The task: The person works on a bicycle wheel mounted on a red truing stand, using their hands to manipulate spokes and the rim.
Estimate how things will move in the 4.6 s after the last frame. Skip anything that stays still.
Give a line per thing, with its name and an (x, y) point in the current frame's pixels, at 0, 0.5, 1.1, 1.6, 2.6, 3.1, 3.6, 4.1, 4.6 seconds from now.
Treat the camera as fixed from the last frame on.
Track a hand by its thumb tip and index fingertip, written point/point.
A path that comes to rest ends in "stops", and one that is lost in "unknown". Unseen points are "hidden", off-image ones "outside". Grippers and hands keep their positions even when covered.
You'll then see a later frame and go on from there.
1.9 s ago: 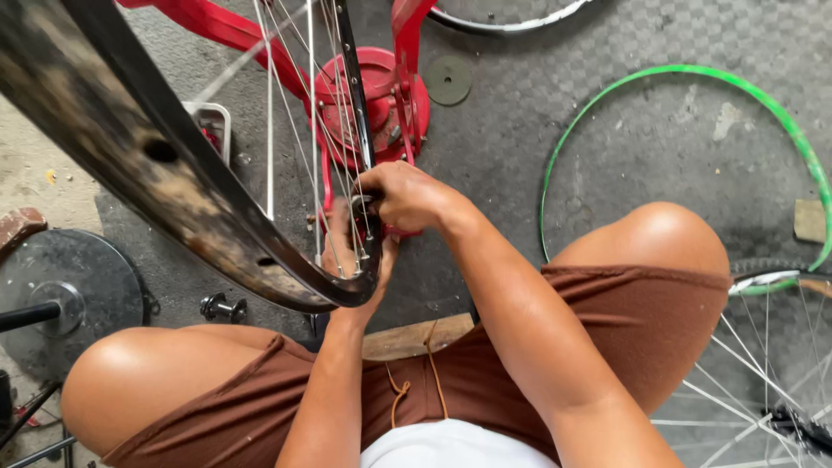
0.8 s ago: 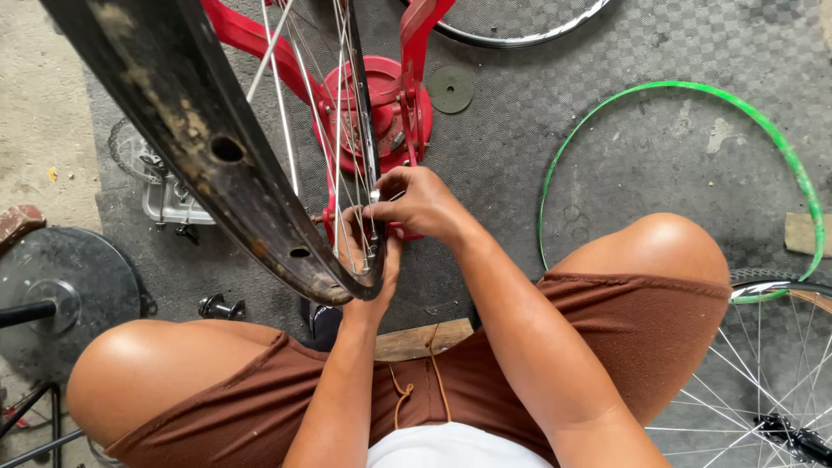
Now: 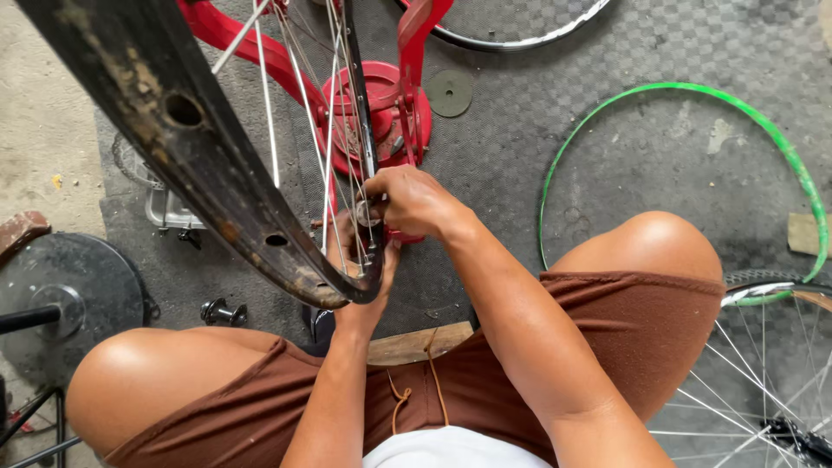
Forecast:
black bicycle wheel with worn bare rim: (241, 156) (244, 164) (248, 163) (238, 160) (256, 161) (254, 158) (262, 159) (258, 160) (248, 159)
small round silver spoke wrench: (368, 209) (360, 215) (366, 210) (377, 173) (376, 194) (368, 202) (361, 201) (364, 208) (362, 214)
left hand: (395, 240)/(366, 215) (390, 244)/(336, 207) (391, 244)/(367, 214) (396, 249)/(348, 214) (388, 238)/(363, 221) (385, 235)/(359, 214) (382, 238)/(342, 202) (382, 247)/(333, 208) (379, 256)/(344, 213)
right hand: (376, 211)/(370, 202) (368, 218)/(356, 210) (380, 207)/(367, 195) (364, 184)/(375, 156) (367, 210)/(372, 185) (360, 217)/(368, 198) (355, 215)/(368, 192) (365, 217)/(359, 207) (389, 224)/(352, 205)

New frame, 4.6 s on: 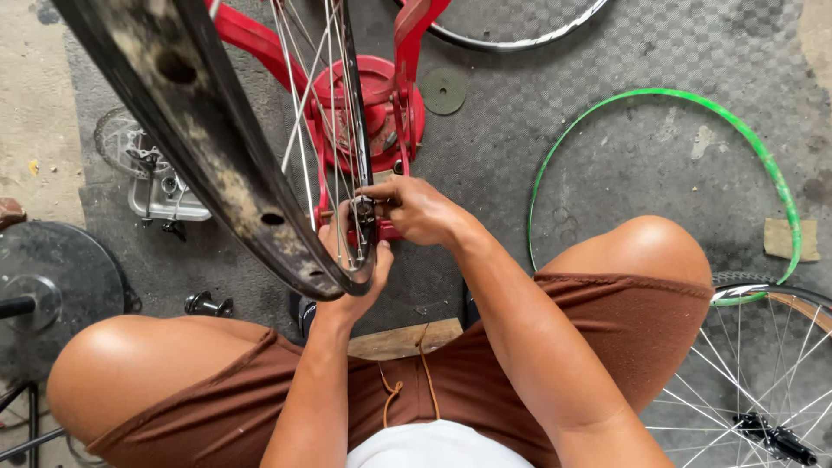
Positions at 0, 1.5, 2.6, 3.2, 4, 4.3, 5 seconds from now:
black bicycle wheel with worn bare rim: (254, 146) (259, 148) (249, 155) (257, 155) (270, 155) stops
small round silver spoke wrench: (364, 207) (369, 194) (368, 201) (369, 212) (385, 186) (369, 198) (369, 201)
left hand: (381, 248)/(348, 204) (390, 237)/(359, 204) (386, 239)/(369, 212) (385, 256)/(367, 217) (397, 238)/(375, 208) (390, 237)/(354, 202) (385, 237)/(362, 213)
right hand: (391, 217)/(355, 197) (360, 209)/(376, 190) (365, 208)/(372, 208) (379, 210)/(381, 200) (379, 201)/(381, 179) (366, 211)/(362, 188) (375, 196)/(373, 187)

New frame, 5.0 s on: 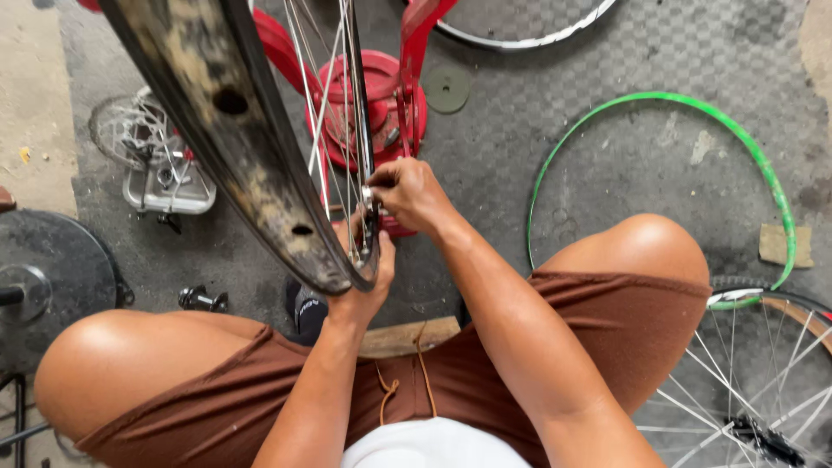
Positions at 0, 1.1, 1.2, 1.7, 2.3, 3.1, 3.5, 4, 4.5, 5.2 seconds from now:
black bicycle wheel with worn bare rim: (266, 143) (239, 144) (254, 146) (261, 144) (265, 145) (268, 139) (266, 140) stops
small round silver spoke wrench: (368, 196) (365, 201) (368, 195) (383, 169) (365, 190) (370, 194) (369, 202) (369, 199) (385, 169) (366, 187)
left hand: (384, 233)/(361, 208) (386, 239)/(364, 200) (394, 241)/(359, 199) (384, 233)/(348, 206) (384, 225)/(350, 193) (389, 231)/(368, 209) (391, 236)/(363, 191) (391, 236)/(364, 201) (387, 227)/(360, 196) (385, 233)/(351, 199)
right hand: (373, 191)/(372, 181) (368, 211)/(352, 189) (367, 217)/(358, 183) (375, 182)/(371, 159) (359, 200)/(367, 182) (364, 178)/(361, 198) (370, 209)/(360, 198) (378, 207)/(365, 186) (381, 185)/(380, 162) (359, 205)/(372, 178)

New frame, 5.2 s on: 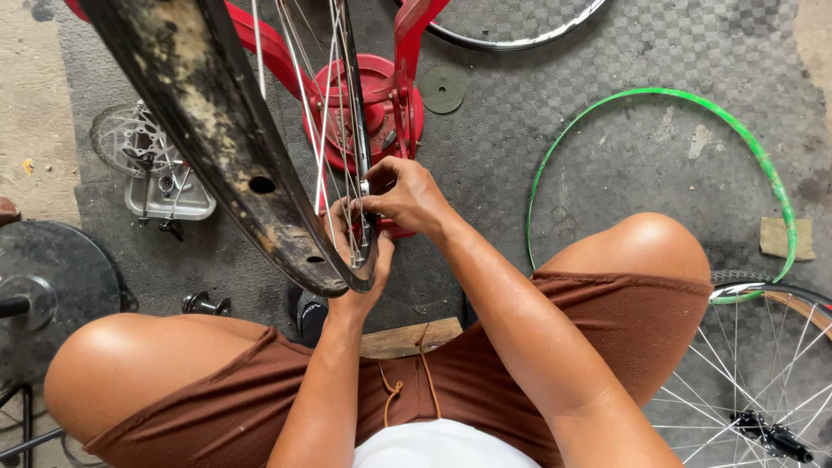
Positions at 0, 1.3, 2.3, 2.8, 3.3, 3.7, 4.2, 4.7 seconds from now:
black bicycle wheel with worn bare rim: (260, 146) (266, 144) (261, 144) (261, 143) (265, 136) (282, 142) (277, 143) (267, 144)
small round silver spoke wrench: (364, 189) (369, 204) (369, 188) (367, 200) (356, 196) (363, 204) (367, 195) (380, 181)
left hand: (384, 233)/(350, 200) (387, 245)/(366, 205) (383, 232)/(354, 204) (391, 244)/(361, 199) (383, 235)/(361, 209) (390, 241)/(368, 206) (390, 239)/(361, 202) (388, 233)/(358, 206)
right hand: (357, 206)/(371, 180) (378, 197)/(371, 189) (362, 204)/(366, 183) (377, 205)/(358, 194) (357, 192)/(367, 201) (374, 213)/(359, 198) (371, 213)/(356, 194) (377, 198)/(372, 175)

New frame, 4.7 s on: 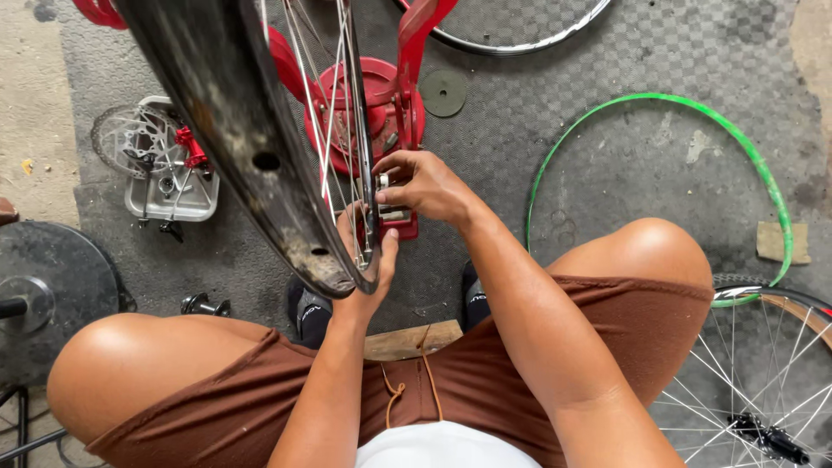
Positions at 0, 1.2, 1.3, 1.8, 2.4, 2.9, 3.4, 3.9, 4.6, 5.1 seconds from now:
black bicycle wheel with worn bare rim: (273, 143) (281, 142) (275, 144) (269, 149) (262, 142) (260, 149) (264, 145) (265, 146) (247, 148) (247, 140)
small round silver spoke wrench: (383, 182) (373, 208) (368, 203) (369, 210) (374, 184) (374, 190) (369, 196) (377, 205) (372, 203) (373, 213)
left hand: (391, 234)/(361, 206) (390, 244)/(367, 220) (391, 245)/(367, 217) (389, 247)/(368, 212) (405, 242)/(363, 210) (392, 232)/(364, 209) (394, 233)/(361, 206) (401, 241)/(368, 196) (394, 244)/(374, 225) (401, 254)/(372, 204)
right hand: (380, 199)/(376, 177) (376, 203)/(366, 204) (370, 205)/(371, 209) (382, 210)/(369, 198) (370, 198)/(373, 170) (371, 207)/(372, 183) (362, 211)/(366, 185) (383, 213)/(363, 193) (367, 202)/(382, 207) (374, 223)/(364, 210)

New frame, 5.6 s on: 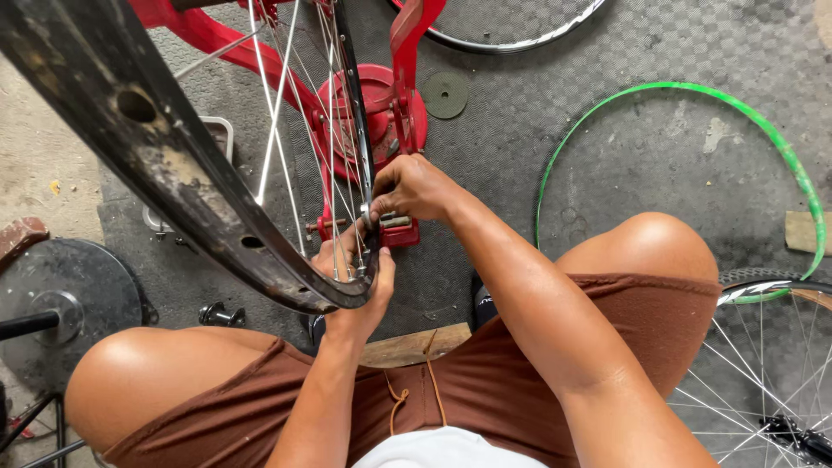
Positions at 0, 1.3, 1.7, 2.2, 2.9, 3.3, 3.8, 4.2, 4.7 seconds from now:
black bicycle wheel with worn bare rim: (221, 162) (248, 155) (247, 157) (242, 151) (257, 152) (272, 158) (284, 159) (281, 166) (274, 167)
small round silver spoke wrench: (367, 213) (361, 201) (361, 215) (359, 206) (368, 211) (369, 212) (380, 162) (371, 194) (364, 211)
left hand: (384, 253)/(364, 223) (380, 238)/(350, 212) (382, 253)/(341, 205) (380, 241)/(359, 217) (384, 250)/(357, 210) (374, 249)/(361, 224) (390, 246)/(353, 220) (378, 237)/(356, 215) (388, 247)/(334, 207)
right hand: (373, 214)/(374, 201) (357, 215)/(364, 192) (366, 224)/(343, 212) (365, 207)/(359, 203) (372, 221)/(366, 210) (375, 209)/(374, 196) (371, 177)/(379, 144) (367, 211)/(367, 190) (367, 215)/(353, 205)

